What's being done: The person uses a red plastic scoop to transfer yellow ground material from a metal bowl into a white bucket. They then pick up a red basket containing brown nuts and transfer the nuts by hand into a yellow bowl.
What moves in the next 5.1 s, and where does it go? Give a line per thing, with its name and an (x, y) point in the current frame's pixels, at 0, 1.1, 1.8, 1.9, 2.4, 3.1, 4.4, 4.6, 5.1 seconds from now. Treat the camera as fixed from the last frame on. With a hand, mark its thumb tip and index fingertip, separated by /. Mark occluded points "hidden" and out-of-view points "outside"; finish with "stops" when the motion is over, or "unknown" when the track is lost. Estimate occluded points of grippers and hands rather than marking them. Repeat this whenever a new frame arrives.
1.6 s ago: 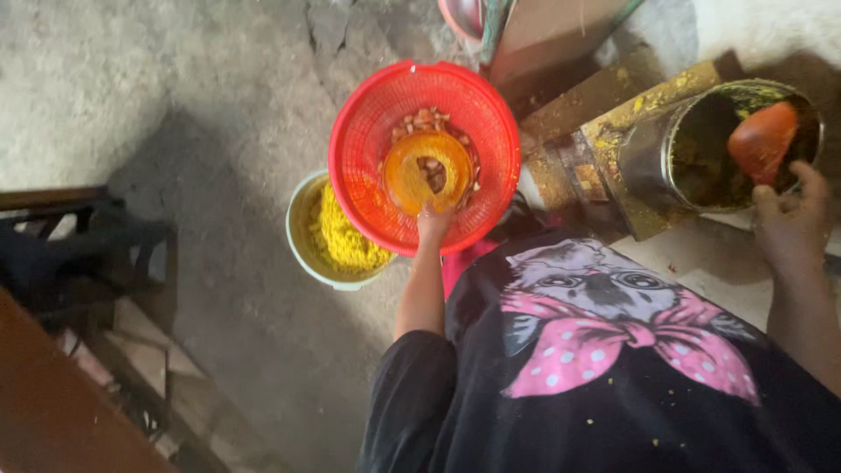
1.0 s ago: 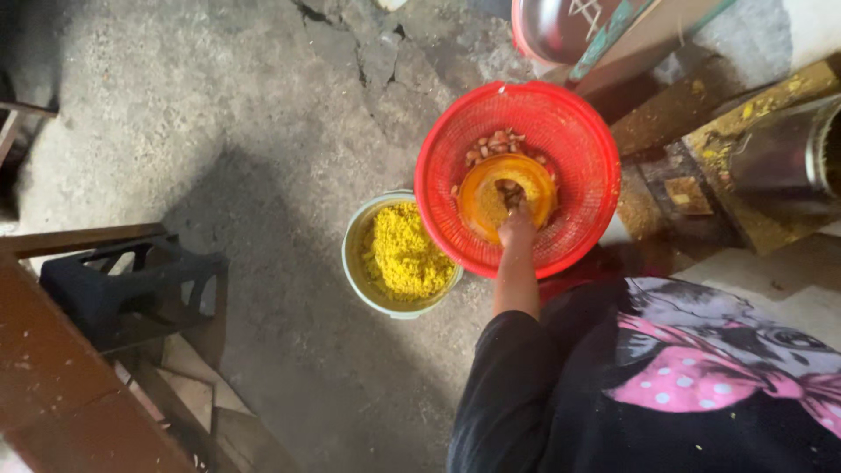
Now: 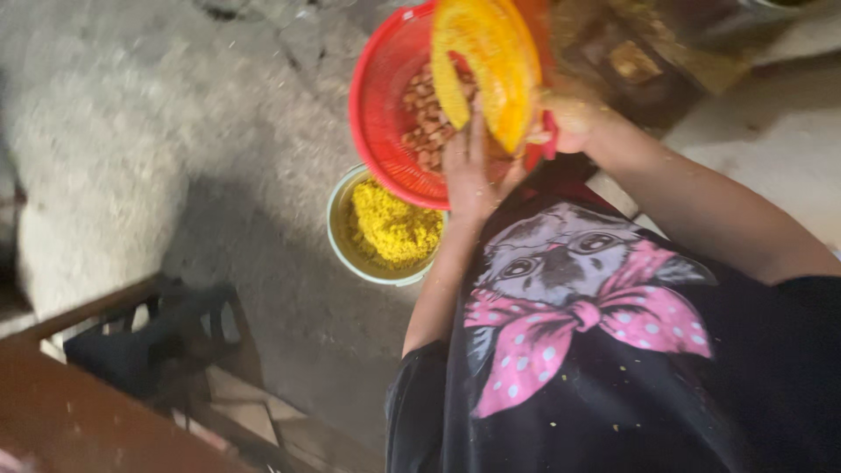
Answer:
red plastic basket: (427, 112) (427, 112) (435, 87) (432, 85) (351, 87) (466, 56) (512, 113) (516, 109) (513, 104)
yellow funnel bowl with a hole: (486, 68) hidden (698, 35) stops
red plastic scoop: (548, 112) hidden (603, 99) (602, 95) (502, 116) hidden hidden hidden hidden
handful of brown nuts: hidden hidden hidden hidden hidden hidden (513, 136) (539, 119) (745, 32)
left hand: (522, 162)/(474, 108) (425, 171)/(395, 152) (395, 193)/(382, 189) (384, 192)/(367, 181) (339, 228)/(310, 220) (422, 168)/(414, 151) (445, 164)/(437, 136) (447, 163)/(439, 137) (448, 161)/(442, 142)
right hand: (537, 93)/(518, 109) (707, 38)/(730, 33) (594, 105)/(594, 114) (597, 101)/(597, 109) (510, 129)/(511, 120) (513, 76)/(518, 33) (531, 94)/(486, 109) (570, 81)/(527, 104) outside/(739, 7)

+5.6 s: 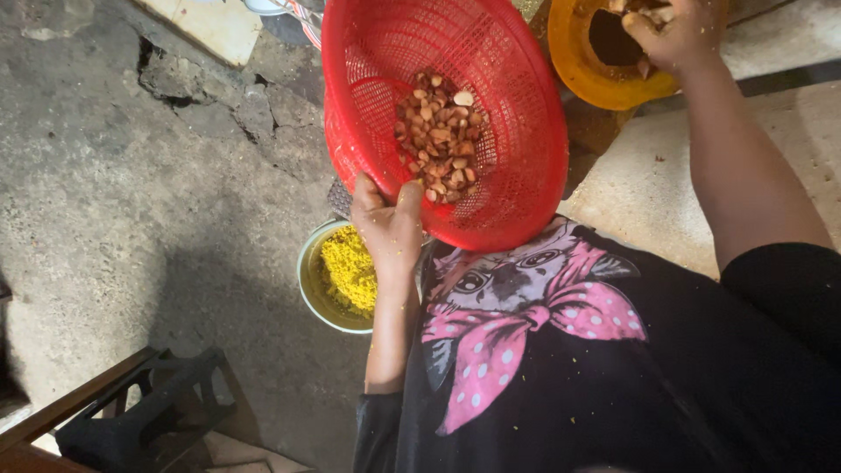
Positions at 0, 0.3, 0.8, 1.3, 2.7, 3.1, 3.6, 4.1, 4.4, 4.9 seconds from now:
red plastic basket: (444, 116) (451, 112) (452, 107) (467, 97) (470, 92) (472, 95) (458, 101) (466, 109) (454, 112) (457, 114)
handful of brown nuts: (647, 18) (632, 19) (624, 17) outside outside outside hidden hidden hidden hidden
left hand: (411, 183)/(401, 164) (419, 176)/(410, 159) (423, 172)/(413, 159) (428, 165)/(418, 153) (434, 164)/(425, 151) (437, 168)/(426, 155) (435, 177)/(423, 166) (446, 182)/(434, 167) (455, 189)/(446, 176) (449, 180)/(438, 173)
right hand: (636, 30)/(652, 14) (613, 51)/(644, 7) (605, 77)/(626, 9) (614, 77)/(618, 14) (628, 52)/(604, 29) (611, 29)/outside (599, 18)/outside (458, 131)/(443, 70) (445, 173)/(436, 124) (445, 223)/(438, 217)

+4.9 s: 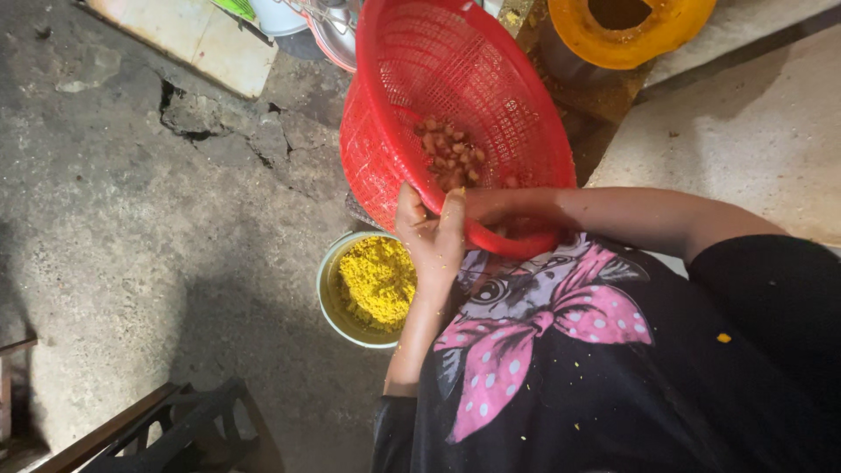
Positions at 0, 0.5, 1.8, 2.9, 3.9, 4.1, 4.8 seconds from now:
red plastic basket: (457, 126) (466, 124) (468, 98) (465, 86) (461, 90) (461, 86) (458, 96)
handful of brown nuts: hidden (463, 174) outside outside outside outside hidden
left hand: (455, 190)/(443, 184) (464, 207)/(449, 186) (447, 180)/(440, 167) (448, 171)/(439, 160) stops
right hand: (456, 232)/(450, 226) (463, 148)/(452, 165) outside (614, 41)/outside (595, 5)/outside (580, 20)/outside (603, 37)/(601, 16)

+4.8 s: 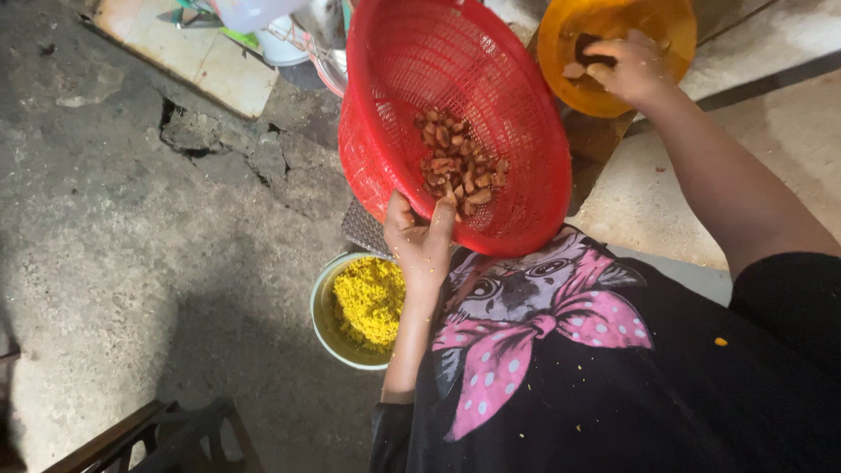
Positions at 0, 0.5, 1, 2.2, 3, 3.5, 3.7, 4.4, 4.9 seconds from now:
red plastic basket: (455, 126) (465, 136) (473, 131) (463, 130) (459, 119) (455, 122) (446, 129) (438, 128) (433, 128)
handful of brown nuts: hidden hidden (467, 190) (479, 183) outside (625, 17) (610, 31) (600, 47) (592, 43)
left hand: (445, 198)/(434, 186) (456, 206)/(446, 192) (466, 210)/(454, 202) (447, 202)/(437, 184) (441, 191)/(430, 178) (447, 189)/(437, 182) (449, 186)/(439, 181) (449, 183)/(437, 173) (448, 184)/(433, 165)
right hand: (592, 75)/(590, 56) (506, 101)/(502, 72) (459, 220)/(450, 188) (489, 144)/(449, 155) outside (609, 43)/(611, 23) (604, 43)/(607, 22) (606, 68)/(601, 24) (597, 98)/(601, 46)

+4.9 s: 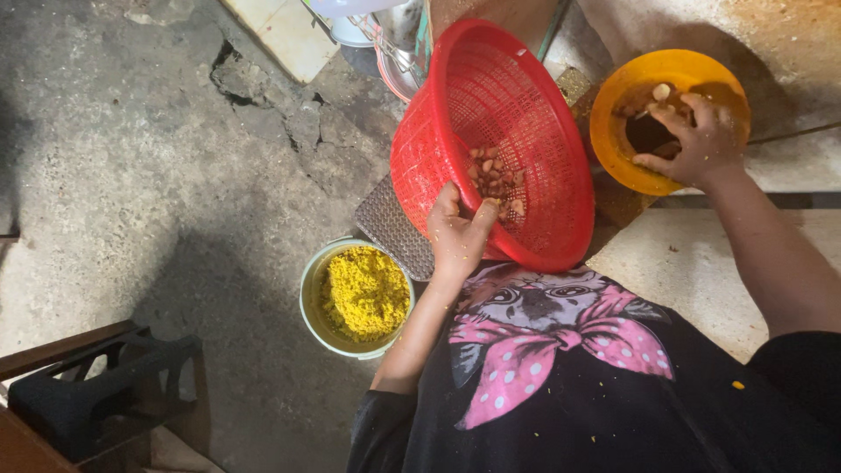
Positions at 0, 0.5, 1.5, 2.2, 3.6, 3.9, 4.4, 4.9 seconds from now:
red plastic basket: (491, 147) (489, 147) (491, 147) (492, 145) (490, 155) (490, 150) (501, 150) (514, 154)
left hand: (491, 203)/(481, 181) (493, 204)/(483, 180) (498, 201)/(489, 174) (501, 200)/(491, 175) (503, 201)/(489, 170) (498, 200)/(488, 180) (497, 203)/(489, 190) (475, 194)/(472, 177)
right hand: (639, 164)/(656, 118) (650, 156)/(656, 131) (661, 168)/(697, 106) (664, 161)/(669, 138) (644, 100)/(633, 88) (695, 93)/(683, 89) (634, 134)/(647, 111) (500, 167)/(502, 113)

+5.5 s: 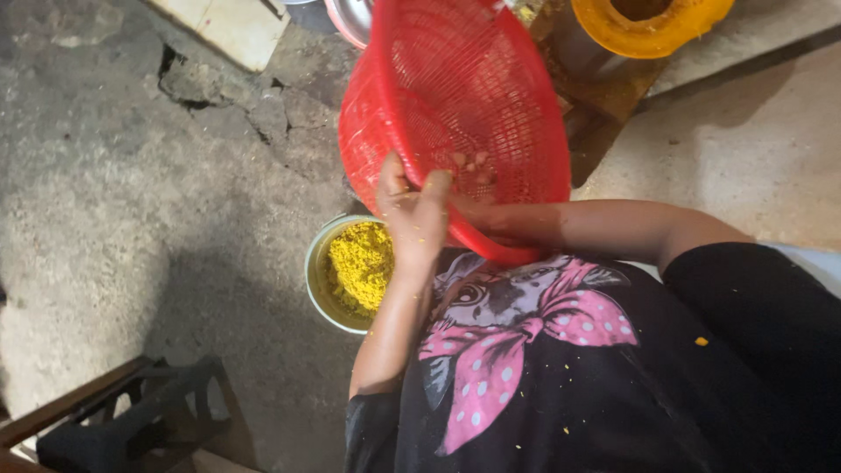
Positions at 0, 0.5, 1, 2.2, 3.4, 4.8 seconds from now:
red plastic basket: (456, 131) (504, 92) (498, 118) (504, 108) (496, 109) (489, 112)
handful of brown nuts: hidden (471, 153) (517, 148) (625, 46) outside outside
left hand: (441, 175)/(434, 148) (436, 177)/(416, 159) (438, 185)/(421, 168) (451, 175)/(437, 161) (455, 175)/(439, 164) (463, 174)/(453, 164)
right hand: (415, 203)/(410, 206) (477, 111)/(452, 129) (538, 111)/(509, 124) (676, 4)/(642, 6) (639, 14)/outside (637, 60)/(612, 20)

